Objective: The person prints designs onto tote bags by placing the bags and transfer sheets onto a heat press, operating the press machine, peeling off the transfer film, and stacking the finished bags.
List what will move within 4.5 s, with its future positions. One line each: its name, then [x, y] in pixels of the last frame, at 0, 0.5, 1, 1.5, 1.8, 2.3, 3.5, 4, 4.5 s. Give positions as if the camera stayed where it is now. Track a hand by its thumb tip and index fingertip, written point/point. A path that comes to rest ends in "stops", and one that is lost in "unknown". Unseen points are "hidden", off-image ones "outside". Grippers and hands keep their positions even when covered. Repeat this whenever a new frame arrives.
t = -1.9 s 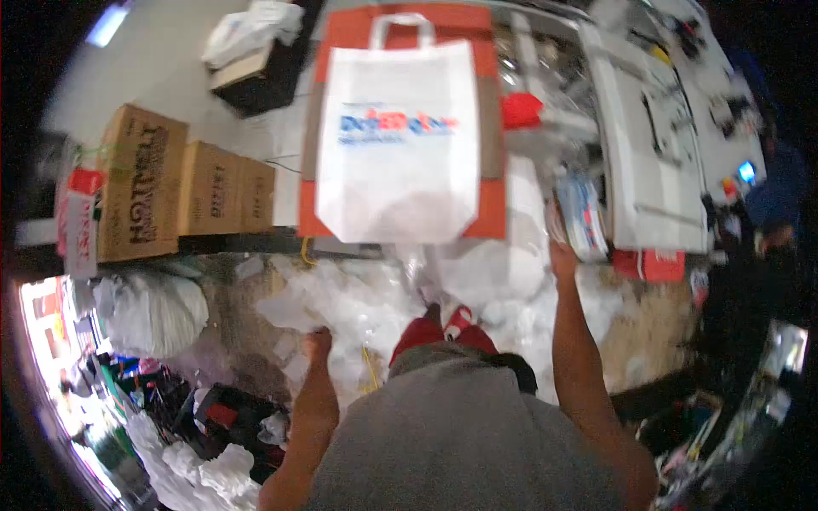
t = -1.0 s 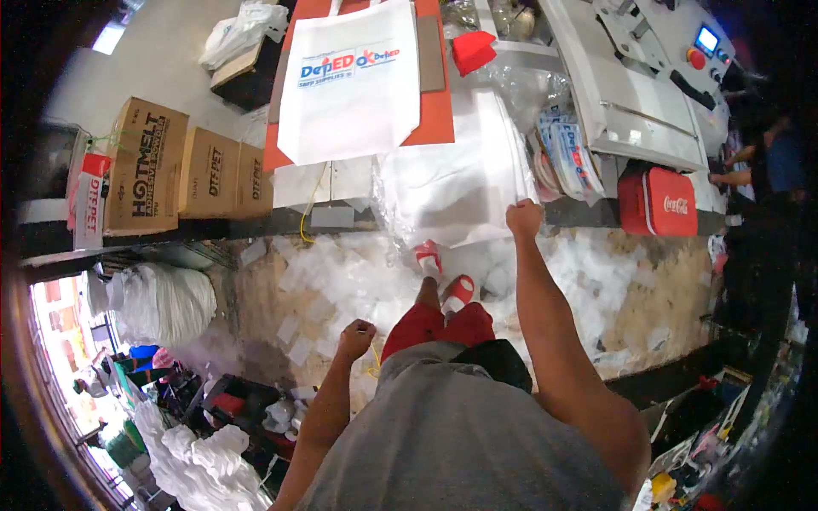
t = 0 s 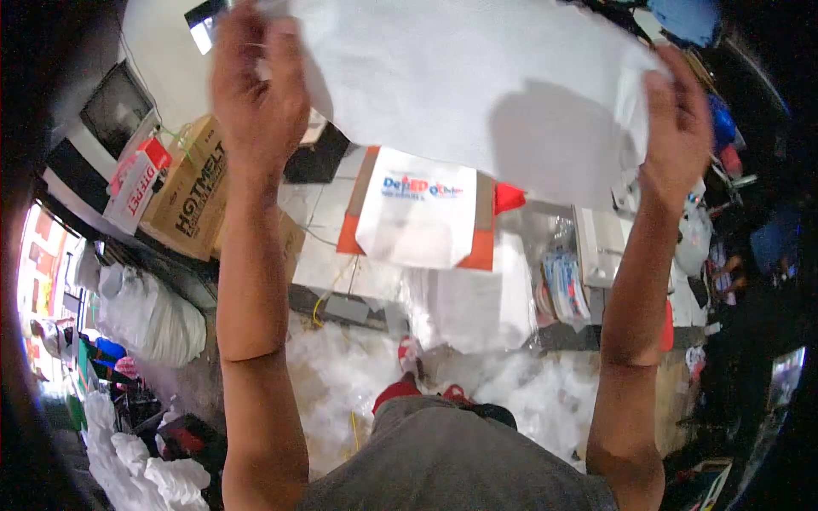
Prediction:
white tote bag: [467, 89] [423, 199] stops
left hand: [300, 41]/[286, 14] [367, 218]/[368, 198] [376, 192]/[378, 173] [408, 182]/[404, 159] [358, 213]/[354, 207] [358, 216]/[356, 215] [380, 369]/[372, 373] [364, 365]/[356, 368] [444, 338]/[448, 327]
right hand: [631, 81]/[632, 64] [464, 215]/[464, 204] [455, 195]/[460, 177] [427, 187]/[432, 166] [474, 224]/[485, 221] [468, 226]/[474, 226] [588, 310]/[593, 309] [600, 313]/[599, 311] [557, 318]/[558, 322]

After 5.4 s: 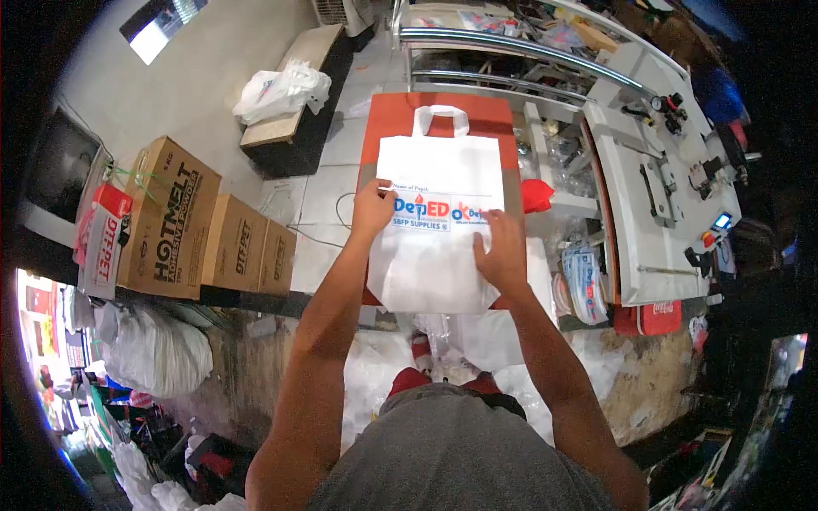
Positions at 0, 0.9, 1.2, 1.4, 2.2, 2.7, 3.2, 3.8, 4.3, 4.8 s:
heat press head: [658, 204] [658, 204] [658, 204] [658, 204] [669, 207] [624, 200] [510, 184] [445, 222] stops
transfer film sheet: [441, 210] [439, 211] [439, 212] [441, 213] [452, 227] [452, 227] [452, 227] hidden hidden hidden
left hand: [394, 190]/[387, 182] [398, 236]/[391, 212] [396, 237]/[391, 214] [394, 236]/[390, 214] [333, 386]/[331, 386] [364, 381]/[359, 382] [427, 404]/[422, 405] [459, 461]/[456, 460] [487, 401]/[478, 403] [664, 269]/[664, 265]
right hand: [480, 231]/[489, 210] [466, 244]/[474, 218] [466, 244]/[474, 217] [468, 243]/[477, 217] [690, 236]/[692, 244] [650, 240]/[655, 246] [564, 253]/[559, 245] [573, 305]/[574, 288] [634, 341]/[632, 339] [691, 262]/[693, 254]

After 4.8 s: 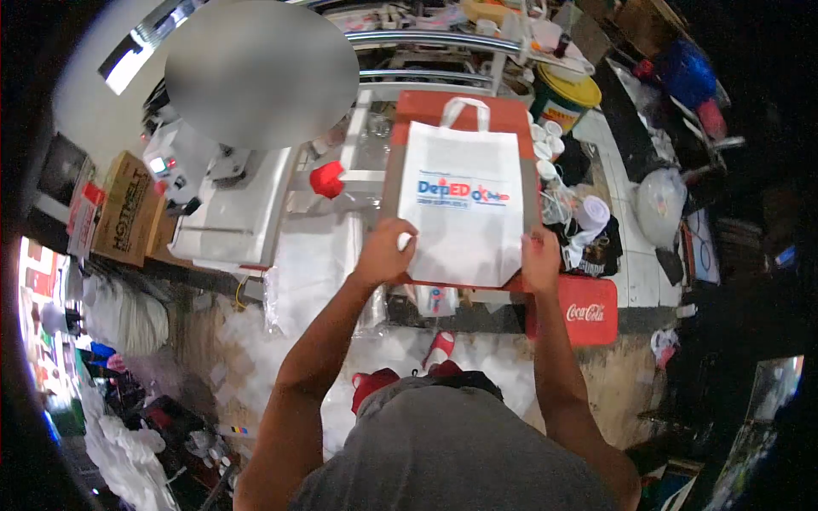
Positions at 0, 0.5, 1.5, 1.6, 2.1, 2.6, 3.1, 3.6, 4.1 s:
white tote bag: hidden hidden hidden hidden [322, 292] [317, 294] [318, 344] [369, 112] [458, 203]
transfer film sheet: [461, 193] [462, 195] [356, 357] hidden hidden hidden hidden hidden hidden
left hand: [413, 237]/[411, 231] [509, 207]/[507, 200] [323, 383]/[321, 385] [316, 380]/[314, 381] [285, 315]/[275, 312] [291, 332]/[290, 334] [274, 362]/[266, 346] [122, 83]/[111, 45] [405, 221]/[405, 197]
right hand: [525, 236]/[535, 227] [523, 217]/[543, 202] [377, 317]/[385, 311] [344, 317]/[354, 309] [395, 352]/[404, 344] [387, 348]/[390, 348] [333, 328]/[340, 295] [582, 7]/outside [515, 229]/[516, 213]

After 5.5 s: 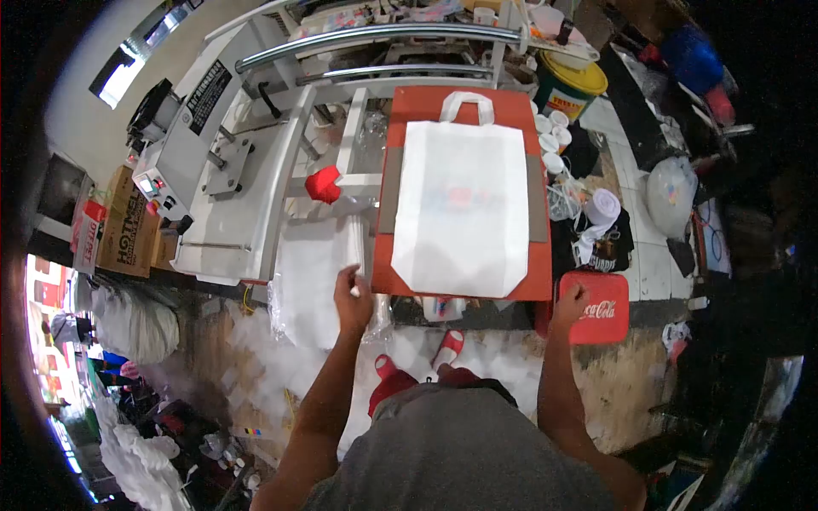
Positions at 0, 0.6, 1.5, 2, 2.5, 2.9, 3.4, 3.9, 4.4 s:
transfer film sheet: hidden hidden [455, 308] [457, 311] [423, 334] [462, 294] [465, 192] stops
left hand: [359, 275]/[358, 267] [328, 447]/[327, 444] [325, 417]/[323, 416] [344, 405]/[343, 404] [405, 350]/[406, 335] [413, 293]/[410, 278] [422, 178]/[413, 164] [431, 212]/[426, 187] [398, 215]/[391, 191]
right hand: [572, 281]/[574, 278] [446, 302]/[463, 295] [469, 300]/[472, 299] [464, 303]/[468, 299] [441, 348]/[436, 346] [503, 265]/[505, 252] [500, 219]/[513, 197] [492, 229]/[501, 205] [516, 226]/[530, 204]

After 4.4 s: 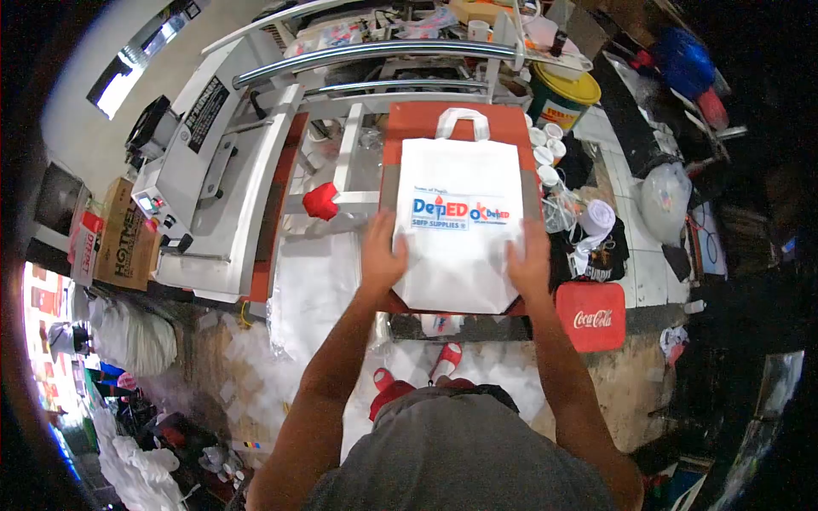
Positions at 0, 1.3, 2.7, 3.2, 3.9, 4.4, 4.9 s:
heat press head: [211, 192] [292, 198] [434, 189] stops
transfer film sheet: hidden [214, 228] [214, 228] [214, 224] [218, 223] [223, 224] [227, 324]
left hand: [396, 235]/[389, 211] [267, 347]/[267, 344] [219, 333]/[223, 336] [225, 241]/[223, 229] [210, 234]/[209, 224] [201, 212]/[201, 211] [226, 350]/[226, 350]
right hand: [513, 244]/[525, 222] [255, 286]/[252, 264] [279, 279]/[279, 273] [251, 240]/[269, 225] [257, 242]/[280, 229] [265, 244]/[288, 233] [358, 318]/[374, 315]

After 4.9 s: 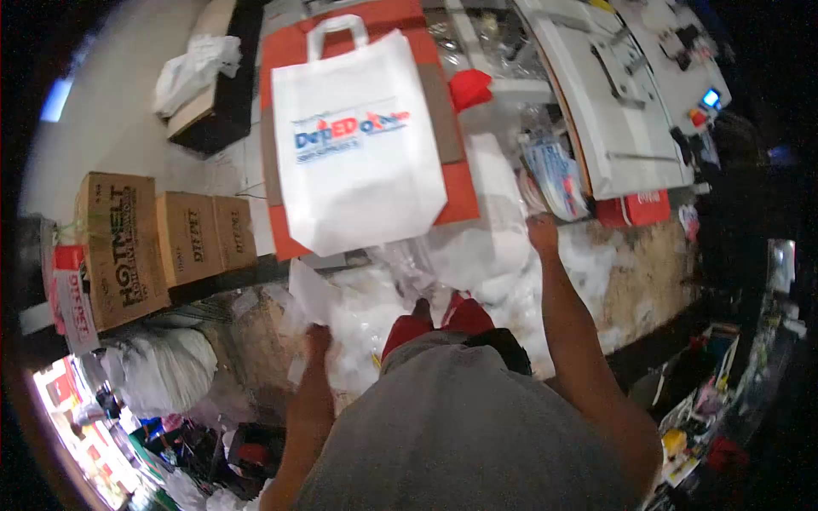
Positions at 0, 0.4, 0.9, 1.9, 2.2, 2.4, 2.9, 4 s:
white tote bag: hidden [460, 228] [463, 230] [466, 278] [500, 321] [498, 271] [357, 114] [369, 141]
left hand: [324, 324]/[320, 324] [428, 325]/[423, 325] [343, 287]/[339, 287] [408, 335]/[409, 321] [405, 394]/[410, 379] [323, 457]/[301, 444] [238, 159]/[225, 121] [287, 190]/[275, 162]
right hand: [524, 216]/[536, 209] [508, 236]/[528, 229] [512, 233]/[530, 225] [535, 338]/[544, 305] [577, 323]/[575, 306] [698, 332]/[697, 297] [419, 70]/[409, 42] [421, 143]/[419, 116]

